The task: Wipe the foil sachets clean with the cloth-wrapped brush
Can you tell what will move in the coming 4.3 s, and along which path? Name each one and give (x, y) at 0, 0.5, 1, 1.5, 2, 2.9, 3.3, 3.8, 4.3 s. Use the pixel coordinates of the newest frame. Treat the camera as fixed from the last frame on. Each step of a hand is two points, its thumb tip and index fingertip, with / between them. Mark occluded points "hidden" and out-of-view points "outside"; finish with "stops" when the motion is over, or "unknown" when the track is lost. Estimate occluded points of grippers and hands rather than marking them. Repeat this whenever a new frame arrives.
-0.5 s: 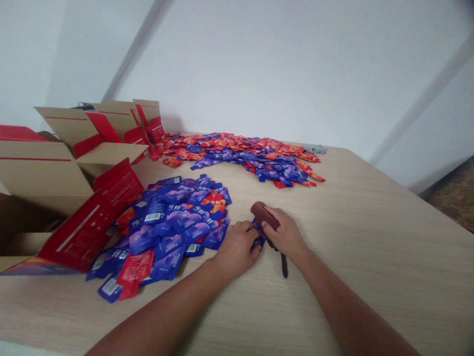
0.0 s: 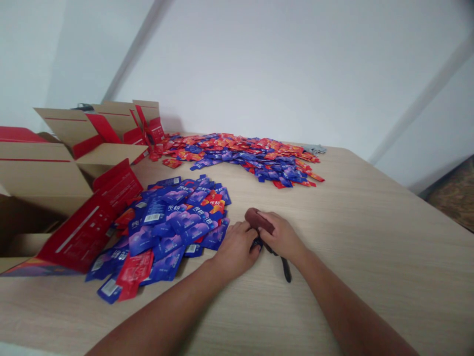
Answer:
brush wrapped in brown cloth: (262, 224) (266, 220) (264, 224) (261, 225) (267, 220) (266, 221) (261, 225) (270, 217) (283, 211)
blue-purple foil sachet: (257, 241) (258, 236) (258, 240) (256, 242) (258, 234) (257, 235) (257, 243) (267, 249) (261, 231)
right hand: (261, 229)/(255, 213) (264, 224)/(260, 208) (262, 226)/(258, 211) (261, 229)/(254, 213) (266, 222)/(263, 209) (266, 223)/(262, 208) (261, 229)/(254, 212) (269, 219)/(266, 206) (282, 207)/(283, 198)

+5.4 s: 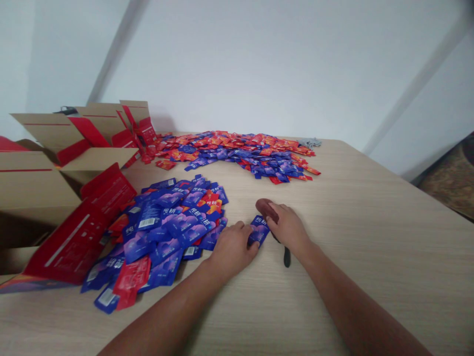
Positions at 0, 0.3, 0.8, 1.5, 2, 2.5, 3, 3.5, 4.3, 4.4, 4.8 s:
brush wrapped in brown cloth: (270, 215) (264, 216) (264, 217) (260, 221) (268, 214) (260, 221) (270, 210) (264, 218) (264, 218) (266, 216) (272, 212)
right hand: (269, 217)/(266, 204) (264, 222)/(258, 206) (263, 221)/(260, 208) (261, 225)/(255, 211) (268, 216)/(264, 203) (260, 227)/(252, 213) (270, 214)/(267, 200) (264, 222)/(257, 210) (264, 223)/(256, 212) (266, 220)/(260, 210) (273, 213)/(269, 202)

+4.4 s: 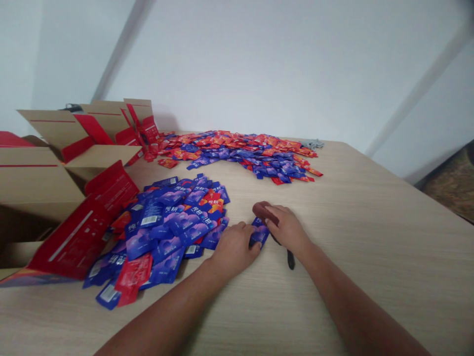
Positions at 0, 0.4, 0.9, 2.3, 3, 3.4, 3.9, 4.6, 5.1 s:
brush wrapped in brown cloth: (268, 217) (274, 213) (264, 219) (270, 214) (274, 212) (261, 224) (267, 217) (276, 211) (277, 211)
blue-purple foil sachet: (259, 232) (261, 229) (259, 235) (259, 232) (261, 230) (255, 239) (259, 232) (253, 225) (155, 197)
left hand: (258, 244)/(254, 237) (258, 244)/(254, 237) (257, 244)/(255, 237) (258, 244)/(254, 238) (258, 244)/(254, 237) (257, 243)/(256, 234) (258, 244)/(254, 237) (246, 232)/(246, 234) (160, 195)/(150, 193)
right hand: (268, 220)/(262, 210) (275, 214)/(271, 202) (265, 224)/(257, 212) (269, 217)/(264, 205) (276, 214)/(272, 203) (263, 230)/(254, 220) (268, 221)/(262, 214) (275, 212)/(272, 204) (274, 213)/(271, 204)

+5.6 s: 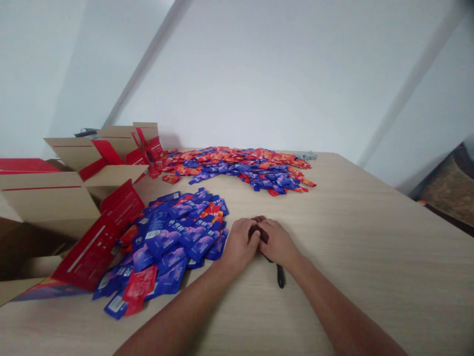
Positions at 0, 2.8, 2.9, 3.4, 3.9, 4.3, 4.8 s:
brush wrapped in brown cloth: (262, 236) (258, 246) stops
blue-purple foil sachet: hidden (277, 189) (273, 198) (264, 216) (257, 217) (250, 220) (257, 239)
left hand: (257, 232)/(260, 227) (259, 237)/(260, 233) (260, 239)/(261, 234) (255, 233)/(254, 230) (259, 230)/(255, 239) (252, 223)/(249, 234) (257, 226)/(249, 238)
right hand: (259, 237)/(253, 228) (274, 188)/(277, 194) (273, 198)/(275, 203) (262, 223)/(264, 225) (259, 227)/(261, 234) (259, 228)/(262, 240) (260, 227)/(265, 239)

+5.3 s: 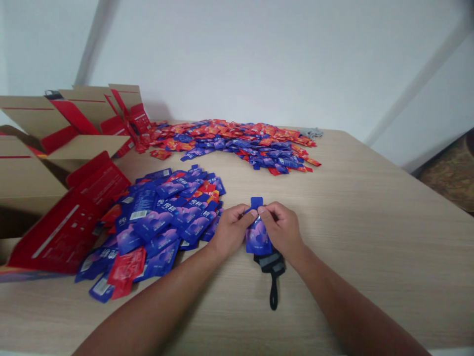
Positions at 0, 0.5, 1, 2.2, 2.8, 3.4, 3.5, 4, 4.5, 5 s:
brush wrapped in brown cloth: (270, 260) (270, 260) (270, 260) (270, 260) (270, 260) (270, 260) (270, 260) (270, 260) (270, 260) (261, 241)
blue-purple foil sachet: (258, 230) (257, 236) (257, 239) (250, 211) (263, 214) (263, 203) (259, 201) (259, 197) (254, 199) (244, 198)
left hand: (260, 212)/(253, 223) (261, 212)/(253, 225) (260, 213)/(253, 228) (245, 199)/(245, 211) (262, 217)/(260, 224) (260, 212)/(258, 224) (257, 209)/(256, 222) (256, 207)/(252, 223) (251, 203)/(248, 217) (244, 197)/(242, 208)
right hand: (260, 208)/(261, 218) (259, 207)/(262, 216) (260, 210)/(260, 217) (258, 213)/(262, 224) (270, 205)/(257, 208) (267, 202)/(265, 207) (260, 208)/(259, 215) (258, 215)/(261, 226) (259, 215)/(264, 226) (251, 242)/(252, 222)

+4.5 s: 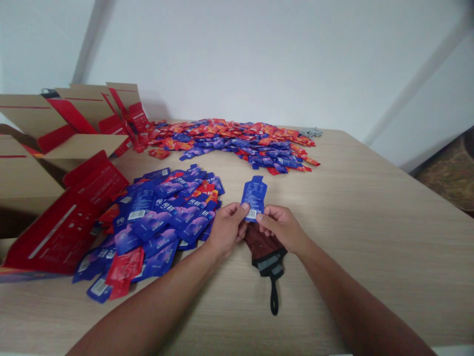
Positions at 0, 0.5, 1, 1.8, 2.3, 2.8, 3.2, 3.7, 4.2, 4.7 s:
brush wrapped in brown cloth: (266, 251) (260, 240) (282, 211) (273, 217) (255, 226) (254, 214) (253, 205) (263, 202) (256, 225) (258, 215)
blue-purple foil sachet: (253, 199) (243, 198) (252, 219) (259, 225) (258, 210) (259, 220) (259, 228) (259, 223) (258, 208) (263, 235)
left hand: (250, 203)/(246, 217) (243, 197)/(241, 207) (256, 217)/(252, 214) (282, 272)/(265, 234) (283, 273)/(266, 241) (283, 273)/(267, 236) (283, 275)/(272, 240) stops
right hand: (257, 214)/(263, 226) (250, 242)/(251, 222) (284, 210)/(280, 202) (275, 215)/(264, 204) (262, 239)/(244, 225) (257, 223)/(245, 214) (255, 215)/(245, 208) (269, 201)/(262, 191) (261, 231)/(246, 222) (262, 221)/(250, 209)

